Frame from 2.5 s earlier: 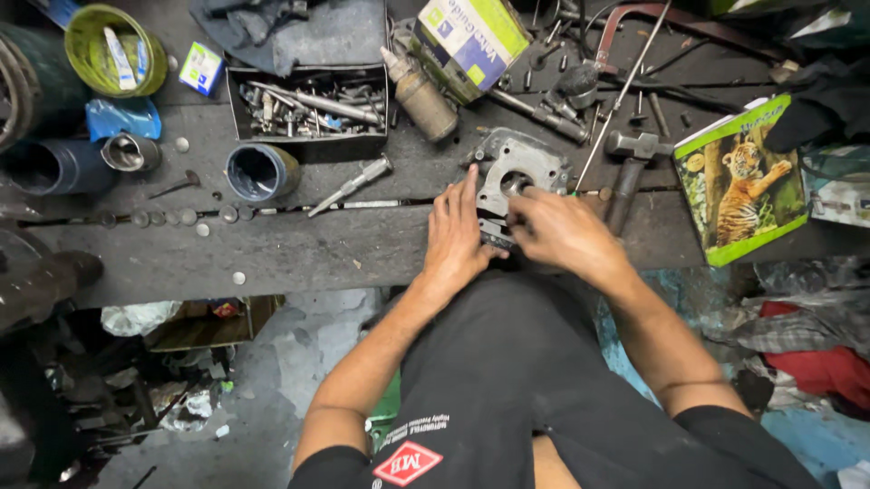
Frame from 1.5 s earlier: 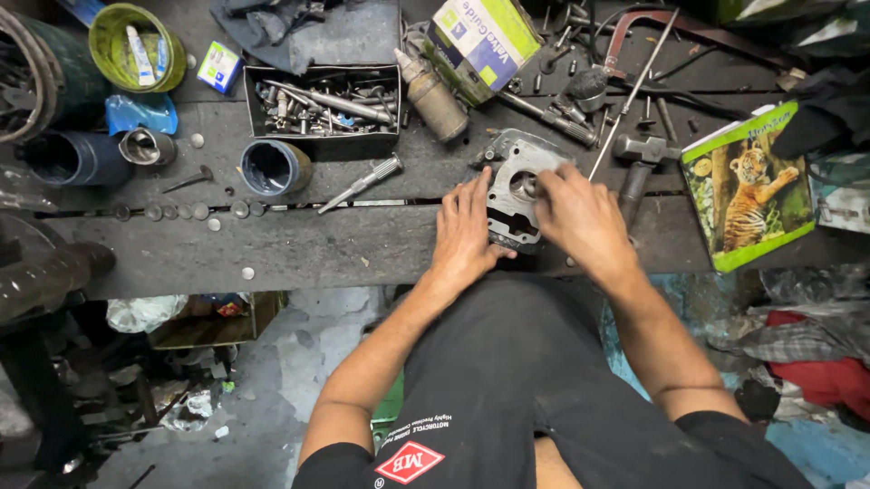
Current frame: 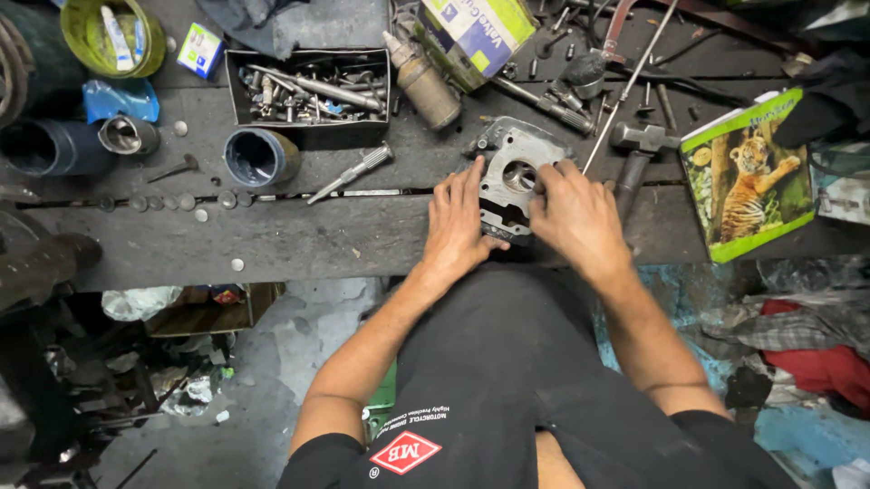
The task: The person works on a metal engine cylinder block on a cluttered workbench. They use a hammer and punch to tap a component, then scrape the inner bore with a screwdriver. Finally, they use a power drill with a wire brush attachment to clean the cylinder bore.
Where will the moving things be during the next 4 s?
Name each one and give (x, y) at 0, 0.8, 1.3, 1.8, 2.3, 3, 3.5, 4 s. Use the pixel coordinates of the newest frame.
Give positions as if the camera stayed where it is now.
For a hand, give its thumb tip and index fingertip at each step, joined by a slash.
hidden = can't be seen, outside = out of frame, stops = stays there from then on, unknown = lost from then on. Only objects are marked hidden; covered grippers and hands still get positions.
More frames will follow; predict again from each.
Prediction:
grey metal engine cylinder head: (518, 178) (541, 200) (545, 203) (533, 190) (521, 212) (532, 180) stops
left hand: (507, 253)/(474, 159) (520, 229)/(512, 203) (536, 157)/(535, 140) (489, 166)/(478, 145) (477, 186)/(475, 173) (481, 160)/(475, 155) (464, 156)/(465, 143) (468, 154)/(472, 146)
right hand: (538, 200)/(543, 183) (568, 206)/(575, 198) (566, 219)/(574, 204) (614, 191)/(629, 184) (540, 231)/(543, 223) (533, 210)/(534, 198) (530, 205)/(527, 189) (532, 198)/(534, 184)

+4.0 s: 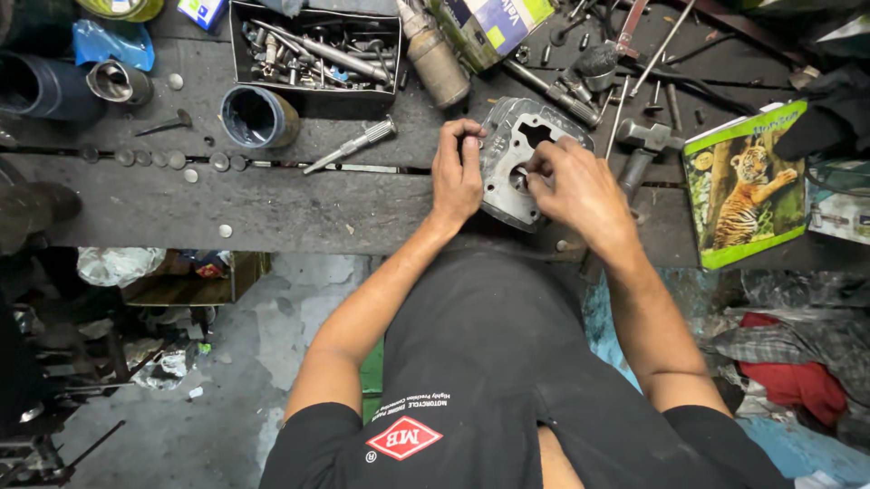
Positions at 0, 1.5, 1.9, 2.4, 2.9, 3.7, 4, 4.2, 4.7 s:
grey metal engine cylinder head: (527, 162) (527, 172) (529, 162) (521, 169) (506, 164) (522, 163) (530, 157) (534, 160) (516, 180)
left hand: (469, 135)/(475, 127) (473, 134)/(482, 129) (477, 122)/(483, 115) (470, 136)/(476, 130) (458, 129)/(463, 125) (468, 121)/(475, 116) (476, 115)/(484, 110) (483, 118)/(489, 112) (450, 145)/(447, 132)
right hand: (531, 185)/(534, 171) (575, 171)/(583, 155) (566, 153)/(572, 135) (531, 182)/(539, 157) (686, 125)/(703, 105) outside outside outside (844, 231)/outside

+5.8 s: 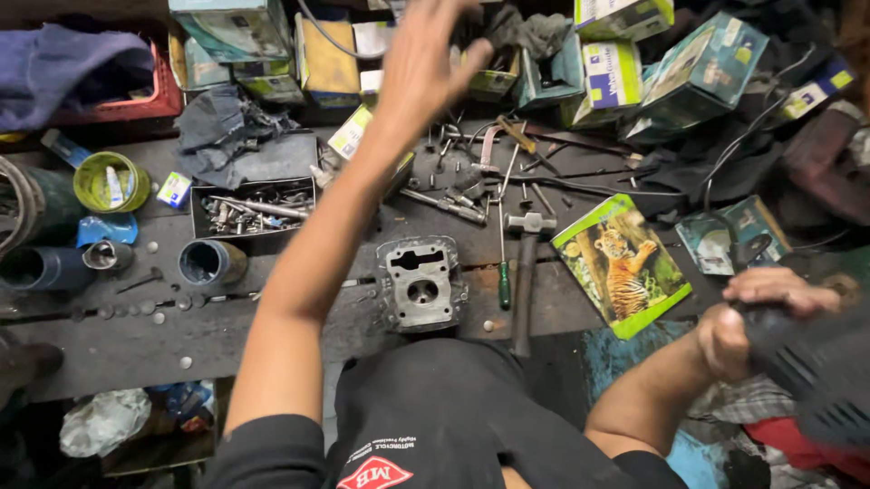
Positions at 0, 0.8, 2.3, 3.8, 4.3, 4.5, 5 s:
grey corded power drill: (809, 364) (399, 283) (384, 275) (388, 280) stops
long metal drill attachment: (462, 200) (462, 200) (351, 209) (331, 274) stops
left hand: (497, 65)/(486, 35) (389, 276)/(375, 255) (348, 269)/(361, 237) (333, 275)/(357, 261) stops
right hand: (729, 315)/(790, 292) (464, 242)/(469, 216) (361, 229)/(353, 211) (432, 291)/(429, 276) stops

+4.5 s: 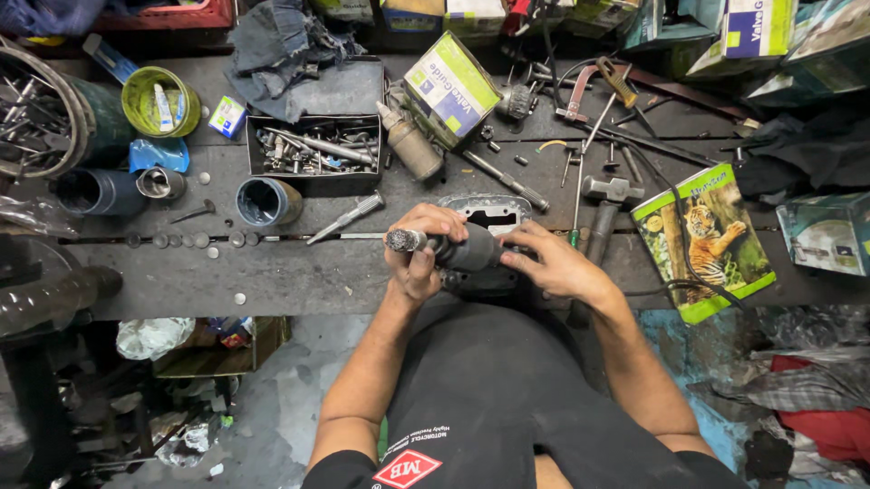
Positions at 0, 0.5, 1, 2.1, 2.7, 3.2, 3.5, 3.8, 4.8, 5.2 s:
long metal drill attachment: (402, 240) (403, 240) (401, 303) (418, 221) (415, 223) (422, 209) (429, 200) (440, 128) (463, 204) (452, 212)
small metal chuck key: hidden hidden hidden hidden hidden (482, 213) (476, 176) (496, 160) (483, 243) (488, 259)
left hand: (429, 249)/(446, 228) (425, 247)/(440, 226) (459, 267)/(443, 268) (297, 153)/(288, 151) (374, 150)/(377, 153) (439, 183)/(457, 183) (433, 181)/(460, 183) (450, 194)/(438, 177) (451, 240)/(469, 193) (505, 264)/(477, 216)
right hand: (504, 261)/(499, 243) (504, 260)/(500, 243) (504, 265)/(498, 240) (460, 282)/(461, 214) (455, 282)/(461, 214) (472, 211)/(452, 179) (490, 205)/(463, 175) (515, 186)/(502, 163) (510, 268)/(483, 257) (518, 255)/(507, 247)

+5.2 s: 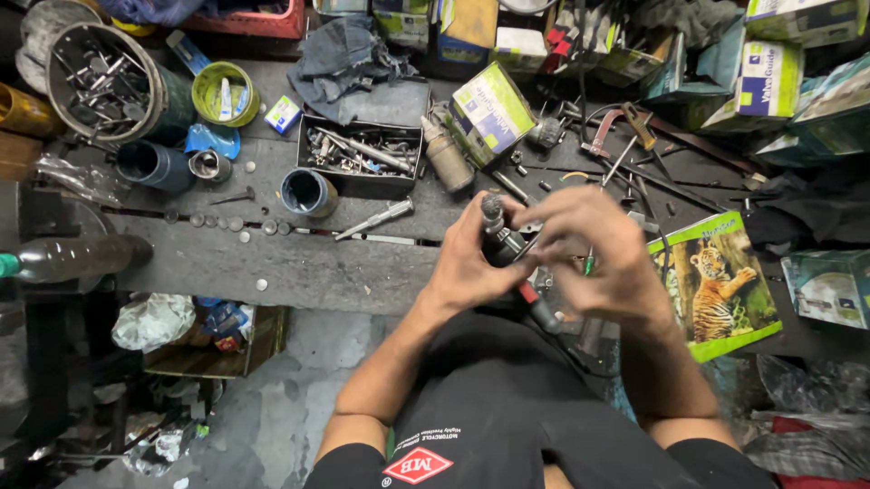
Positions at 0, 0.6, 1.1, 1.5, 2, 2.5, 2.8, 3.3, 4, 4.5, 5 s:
long metal drill attachment: (492, 206) (486, 224) (489, 225) (475, 225) (460, 246) (460, 245) (452, 233) (451, 240) (455, 253) (429, 253) (414, 226)
small metal chuck key: (526, 246) (520, 259) (541, 246) (533, 247) (519, 256) (522, 256) (513, 260) (500, 267) (503, 277) hidden hidden
left hand: (535, 262)/(514, 213) (518, 265)/(504, 235) (536, 261)/(513, 240) (527, 259)/(505, 239) (513, 265)/(488, 251) (516, 269)/(487, 251) (520, 264)/(492, 239) (512, 268)/(479, 237) (515, 274)/(480, 246) (492, 264)/(473, 248) (481, 237)/(496, 236)
right hand: (553, 246)/(547, 233) (516, 166)/(496, 141) (646, 137)/(629, 99) (595, 163)/(576, 130) (533, 188)/(527, 159) (554, 169)/(536, 160) (481, 175)/(484, 177) (495, 172)/(496, 169) (499, 204)/(505, 204) (678, 225)/(670, 211) (569, 291)/(575, 262)

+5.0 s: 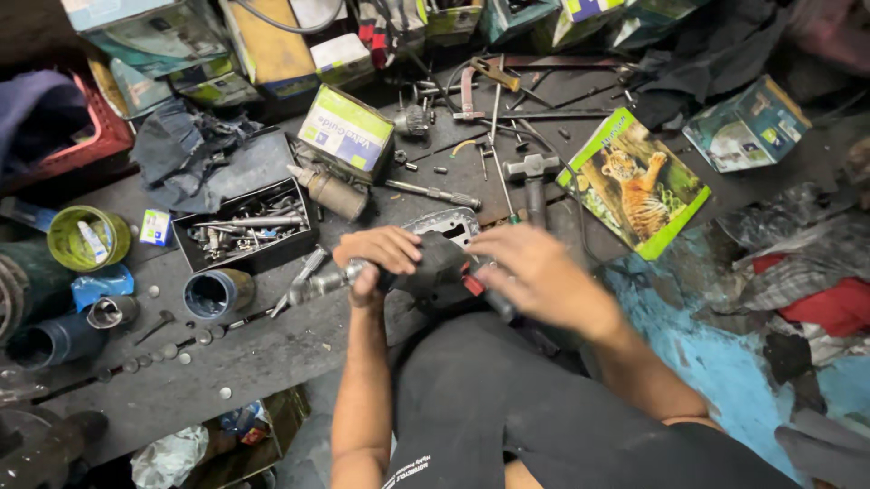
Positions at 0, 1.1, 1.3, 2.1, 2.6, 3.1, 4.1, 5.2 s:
grey metal engine cylinder head: (446, 238) (446, 238) (446, 238) (446, 238) (416, 272) (396, 279) (391, 288) (399, 293)
grey corded power drill: (428, 266) (444, 271) (466, 271) (615, 257) (583, 307) (545, 269) (352, 395) (489, 360)
long metal drill attachment: (307, 291) (321, 191) (329, 187) (463, 194) (453, 275) (444, 276) hidden (406, 323)
left hand: (377, 269)/(395, 256) (357, 207)/(398, 216) (390, 214)/(429, 222) (454, 321)/(394, 255) (417, 330)/(372, 282) (404, 332)/(346, 296) (394, 331)/(345, 305) (422, 332)/(348, 309)
right hand: (486, 274)/(478, 245) (503, 331)/(496, 244) (497, 309)/(499, 236) (639, 323)/(626, 285) (621, 359)/(602, 307) (594, 304)/(574, 264) (349, 429)/(347, 387) (547, 398)/(508, 332)

